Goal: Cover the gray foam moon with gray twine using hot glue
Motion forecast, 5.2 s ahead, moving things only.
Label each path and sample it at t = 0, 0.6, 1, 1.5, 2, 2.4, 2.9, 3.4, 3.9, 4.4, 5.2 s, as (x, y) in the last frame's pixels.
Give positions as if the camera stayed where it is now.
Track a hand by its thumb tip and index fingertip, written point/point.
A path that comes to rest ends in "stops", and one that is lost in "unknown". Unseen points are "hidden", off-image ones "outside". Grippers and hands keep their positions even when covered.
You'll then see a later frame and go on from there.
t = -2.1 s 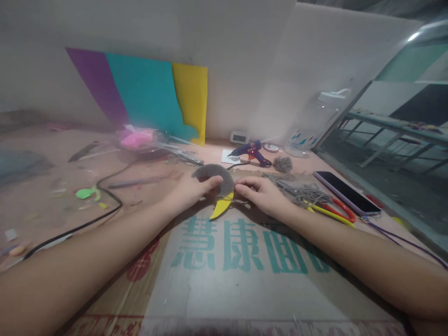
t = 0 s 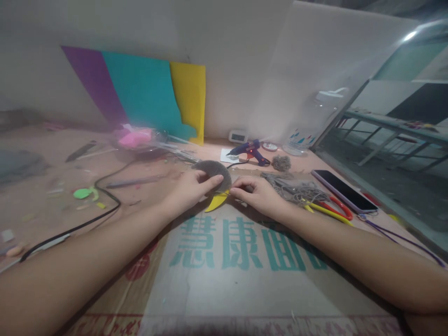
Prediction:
gray and yellow crescent moon: (223, 183) (224, 183) (221, 180) (221, 181) (221, 181) (220, 180) (221, 179) (219, 177) (219, 174) (218, 172) (214, 167)
gray twine: (233, 191) (236, 189) (241, 190) (240, 189) (239, 190) (236, 192) (251, 195) stops
left hand: (224, 177)/(210, 190) (223, 177)/(210, 191) (222, 174)/(210, 189) (221, 174)/(210, 189) (221, 173)/(210, 188) (220, 173)/(210, 187) (220, 173)/(210, 188) (219, 172)/(209, 187) (217, 171)/(209, 185) (217, 170)/(209, 183) (214, 165)/(207, 176)
right hand: (230, 190)/(230, 195) (233, 184)/(233, 192) (241, 174)/(248, 185) (240, 180)/(238, 180) (242, 175)/(237, 184) (239, 180)/(241, 185) unknown

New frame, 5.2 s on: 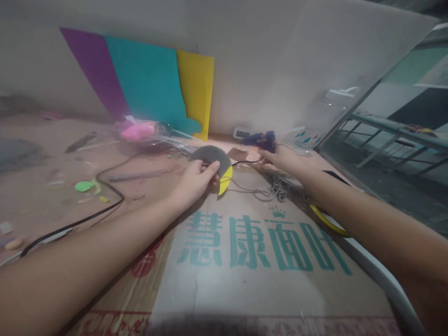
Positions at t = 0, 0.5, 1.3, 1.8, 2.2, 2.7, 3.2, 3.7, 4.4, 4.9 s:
blue hot glue gun: (262, 141) (264, 137) (267, 132) (270, 169) (263, 185) (263, 176) (281, 164) (264, 179) (259, 183) (259, 182)
right hand: (259, 153)/(261, 152) (251, 149)/(251, 151) (255, 142)/(254, 143) (260, 182)/(251, 186) (264, 199)/(253, 203) (253, 190)/(243, 190) (262, 173)/(255, 174) (252, 188)/(252, 193) (248, 190)/(256, 195) (247, 189)/(252, 193)

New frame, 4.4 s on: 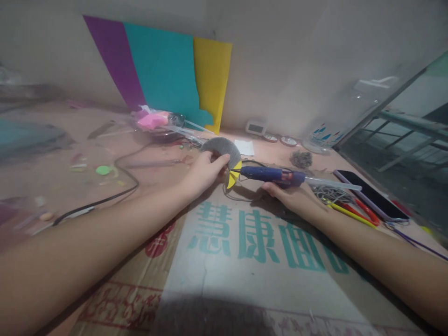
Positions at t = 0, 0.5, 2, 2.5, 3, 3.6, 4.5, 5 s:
blue hot glue gun: (274, 176) (273, 176) (276, 175) (277, 173) (279, 170) (280, 167) (337, 118) (270, 130)
right hand: (261, 184)/(268, 190) (259, 183)/(263, 188) (260, 181)/(267, 186) (262, 179)/(264, 182) (263, 177)/(264, 182) (266, 172)/(268, 175) (322, 128)/(308, 136) (267, 138)/(268, 141)

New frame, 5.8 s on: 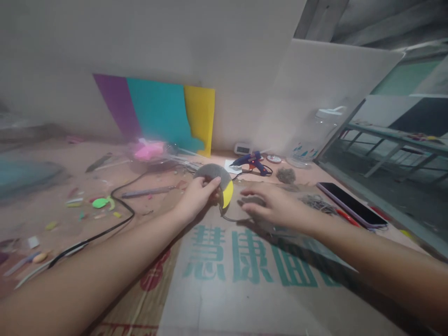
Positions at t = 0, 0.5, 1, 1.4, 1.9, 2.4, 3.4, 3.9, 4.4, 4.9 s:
gray and yellow crescent moon: (224, 180) (223, 180) (224, 182) (224, 183) (229, 191) (231, 192) (239, 186) (232, 191) (234, 195) (237, 185)
gray twine: (237, 220) (221, 220) (240, 203) (232, 208) (240, 200) (243, 200) (248, 197) (245, 200) (245, 202) (248, 198)
left hand: (223, 178)/(218, 189) (222, 177)/(216, 187) (223, 179)/(219, 190) (222, 180)/(218, 191) (228, 189)/(224, 197) (229, 191)/(224, 198) (238, 206)/(232, 208) (231, 192)/(220, 202) (233, 196)/(223, 206) (238, 208)/(235, 209)
right hand: (243, 204)/(240, 197) (225, 219)/(224, 225) (247, 195)/(241, 182) (235, 207)/(230, 189) (240, 196)/(241, 201) (242, 196)/(240, 197) (246, 190)/(249, 198) (245, 196)/(245, 199) (242, 198)/(244, 202) (244, 193)/(248, 202)

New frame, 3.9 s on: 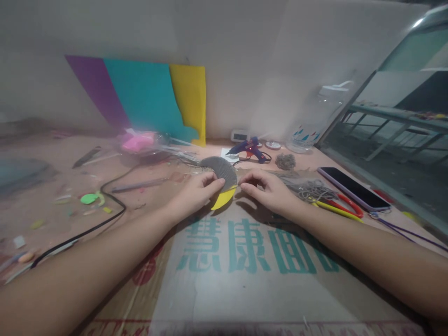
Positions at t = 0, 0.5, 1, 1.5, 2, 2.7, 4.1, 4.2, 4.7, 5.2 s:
gray and yellow crescent moon: (227, 180) (229, 183) (232, 173) (230, 171) (231, 175) (229, 175) stops
left hand: (226, 181)/(215, 192) (228, 185)/(218, 196) (234, 197)/(231, 198) (236, 194)/(235, 192) (233, 196)/(232, 194) (234, 196)/(234, 191) (226, 178)/(216, 187) stops
right hand: (241, 185)/(241, 187) (238, 186)/(240, 190) (240, 181)/(245, 190) (237, 188)/(237, 186) (238, 186)/(243, 192) (237, 188)/(241, 193) (232, 192)/(234, 192) (232, 192)/(233, 193) (234, 190)/(234, 193) (237, 183)/(236, 186)

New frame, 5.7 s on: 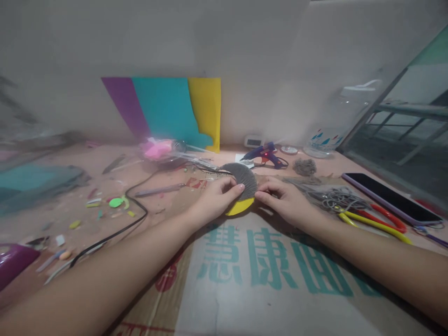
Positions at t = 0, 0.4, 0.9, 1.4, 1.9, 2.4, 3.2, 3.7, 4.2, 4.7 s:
left hand: (246, 186)/(234, 196) (244, 184)/(234, 193) (245, 186)/(234, 196) (245, 187)/(234, 196) (248, 191)/(236, 200) (247, 188)/(234, 196) (248, 192)/(237, 199) (245, 186)/(232, 195) (246, 186)/(233, 195) (248, 193)/(242, 198)
right hand: (254, 194)/(256, 201) (262, 182)/(256, 185) (257, 190)/(255, 197) (254, 196)/(256, 203) (257, 188)/(257, 190) (269, 176)/(269, 189) (259, 187)/(259, 192) (267, 179)/(264, 186) (255, 195)/(253, 197) (259, 188)/(258, 193)

